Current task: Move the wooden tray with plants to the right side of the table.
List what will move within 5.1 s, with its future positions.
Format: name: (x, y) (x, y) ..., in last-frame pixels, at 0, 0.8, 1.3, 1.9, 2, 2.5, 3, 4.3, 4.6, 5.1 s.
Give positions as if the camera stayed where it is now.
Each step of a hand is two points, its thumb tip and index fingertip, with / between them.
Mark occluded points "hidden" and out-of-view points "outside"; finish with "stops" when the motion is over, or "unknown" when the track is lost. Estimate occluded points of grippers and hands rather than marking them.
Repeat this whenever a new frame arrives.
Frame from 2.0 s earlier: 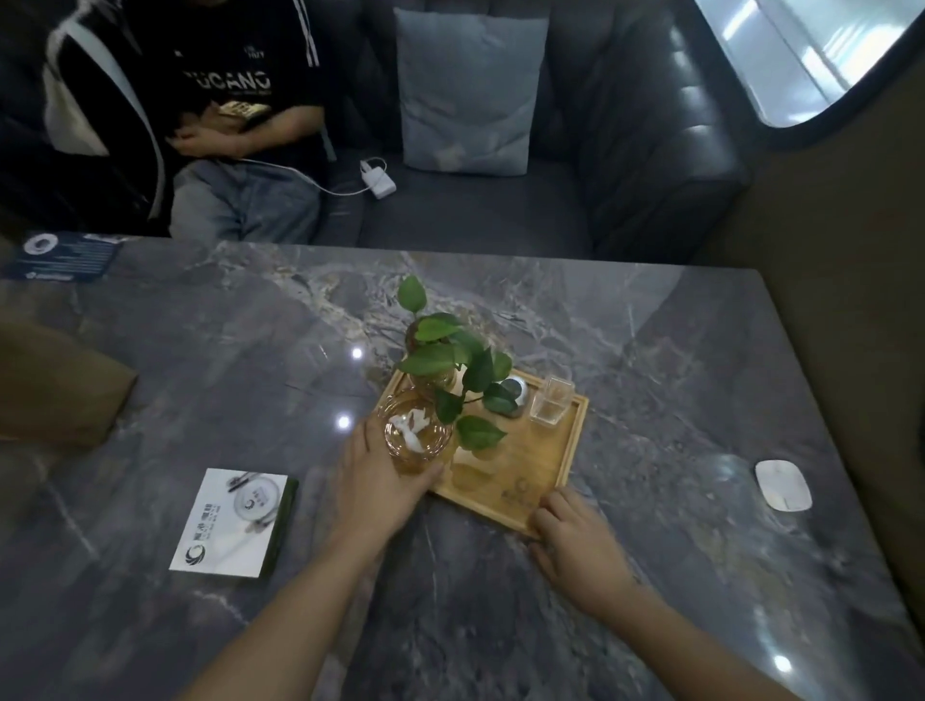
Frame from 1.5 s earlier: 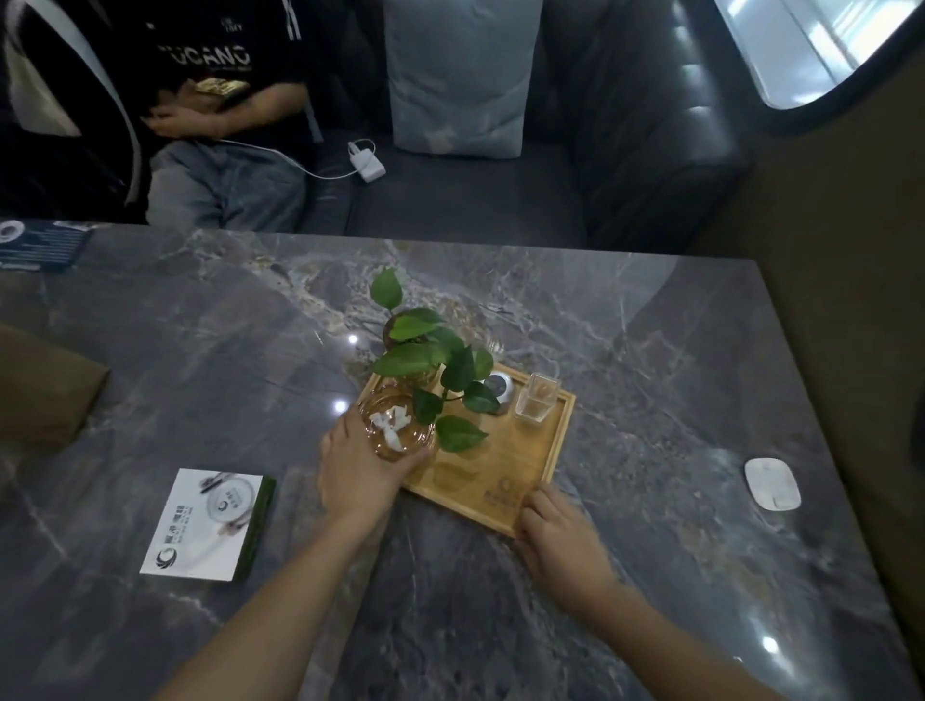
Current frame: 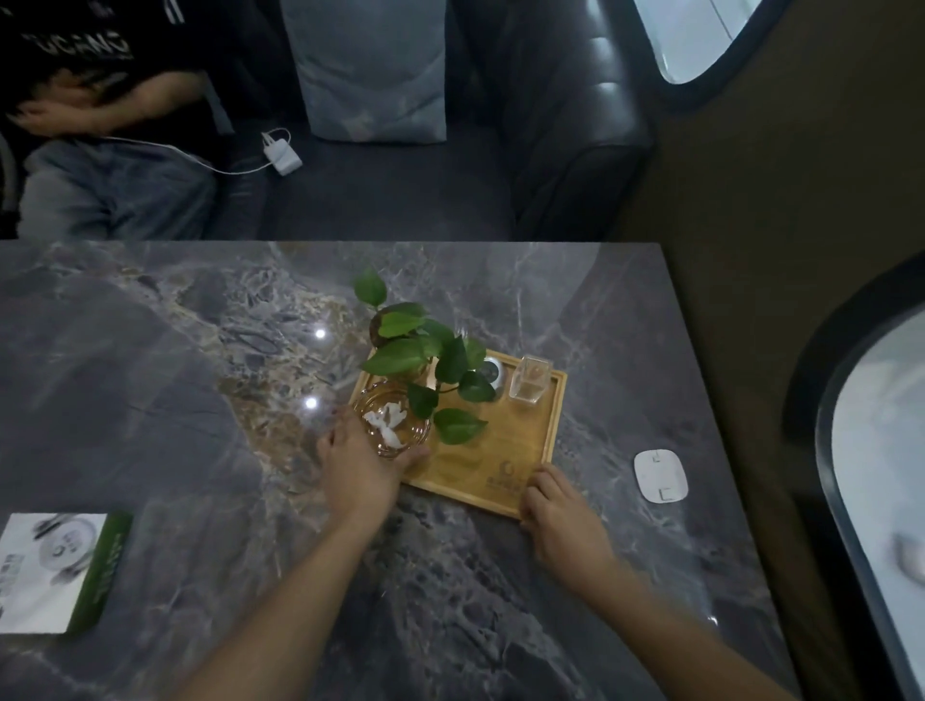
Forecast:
wooden tray with plant and glassware: (455, 422) (498, 410) (495, 415) (490, 415) (489, 416) (493, 414) (515, 390) (542, 376) (540, 378) (546, 373)
left hand: (433, 446)/(359, 409) (475, 428)/(402, 394) (442, 450)/(394, 430) (459, 464)/(446, 474) (459, 463)/(448, 474) (455, 460)/(450, 459) (456, 404)/(450, 403) (527, 440)/(497, 400) (538, 473)/(523, 434) (543, 466)/(531, 429)
right hand: (528, 526)/(527, 514) (565, 508)/(572, 506) (593, 443)/(589, 441) (590, 367)/(594, 366) (591, 368)/(594, 371) (592, 375)/(597, 375) (609, 403)/(622, 408) (607, 488)/(608, 477) (572, 480)/(574, 468) (577, 462)/(580, 463)

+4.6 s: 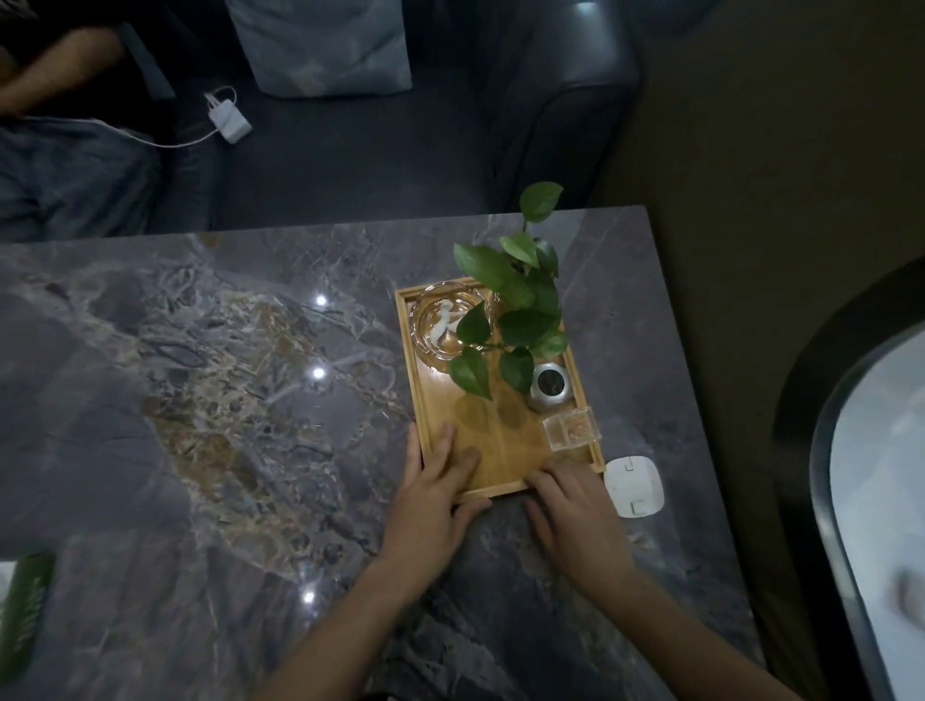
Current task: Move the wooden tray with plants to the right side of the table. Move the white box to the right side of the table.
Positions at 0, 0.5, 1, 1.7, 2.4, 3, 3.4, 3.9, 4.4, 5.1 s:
wooden tray with plant and glassware: (496, 382) (503, 375) (527, 358) (578, 351) (614, 352) (615, 352) (617, 341) stops
left hand: (490, 494)/(477, 446) (496, 485)/(486, 440) (524, 466)/(512, 424) (573, 454)/(564, 413) (614, 453)/(598, 413) (620, 454)/(600, 412) (618, 457)/(602, 416) (541, 525)/(523, 457) (324, 632)/(313, 557) outside/(16, 661)
right hand: (530, 499)/(533, 484) (536, 478)/(540, 478) (563, 460)/(568, 461) (612, 458)/(614, 454) (647, 458)/(648, 457) (650, 456)/(649, 449) (650, 470)/(650, 452) (567, 526)/(579, 468) (378, 646)/(412, 561) outside/(137, 621)

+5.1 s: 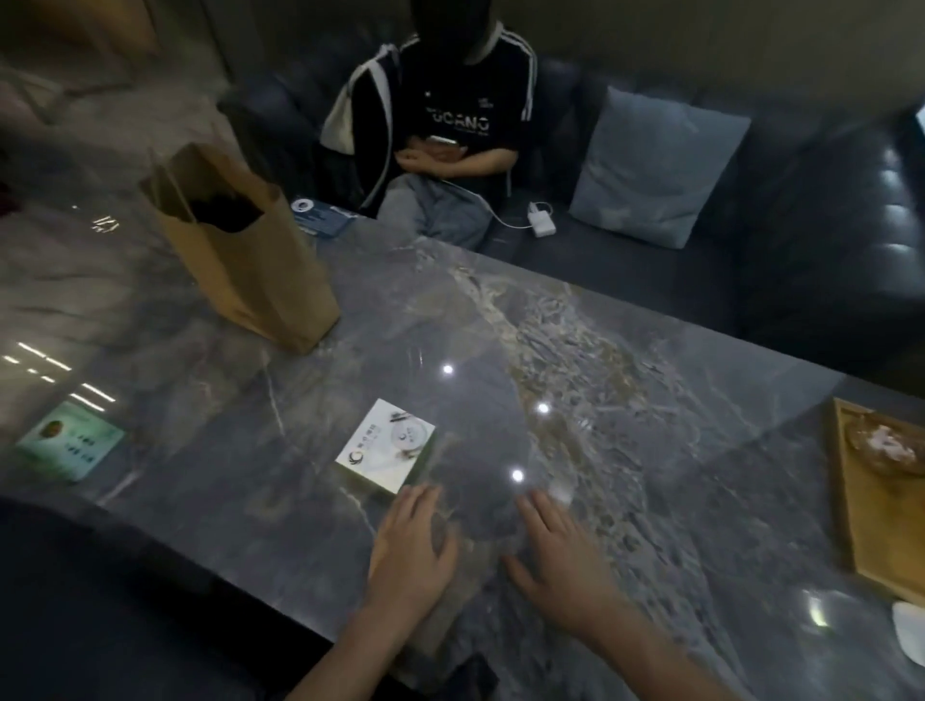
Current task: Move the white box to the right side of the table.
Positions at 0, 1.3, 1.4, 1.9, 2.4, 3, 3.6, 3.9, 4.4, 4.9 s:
white box with green sides: (387, 447) (409, 454) (418, 457) (503, 487) (601, 535) (708, 605) (814, 647) (833, 657) (865, 693) outside
left hand: (455, 526)/(436, 487) (420, 498)/(373, 448) (428, 503)/(384, 447) (511, 542)/(471, 454) (598, 603)/(586, 494) (709, 670)/(732, 552) outside/(783, 590) outside/(820, 650) outside/(843, 667) outside/(892, 699)
right hand: (504, 557)/(519, 505) (434, 470)/(434, 439) (442, 472)/(448, 445) (524, 503)/(538, 486) (643, 551)/(651, 514) (769, 633)/(755, 604) outside/(876, 669) outside/(916, 694) outside outside

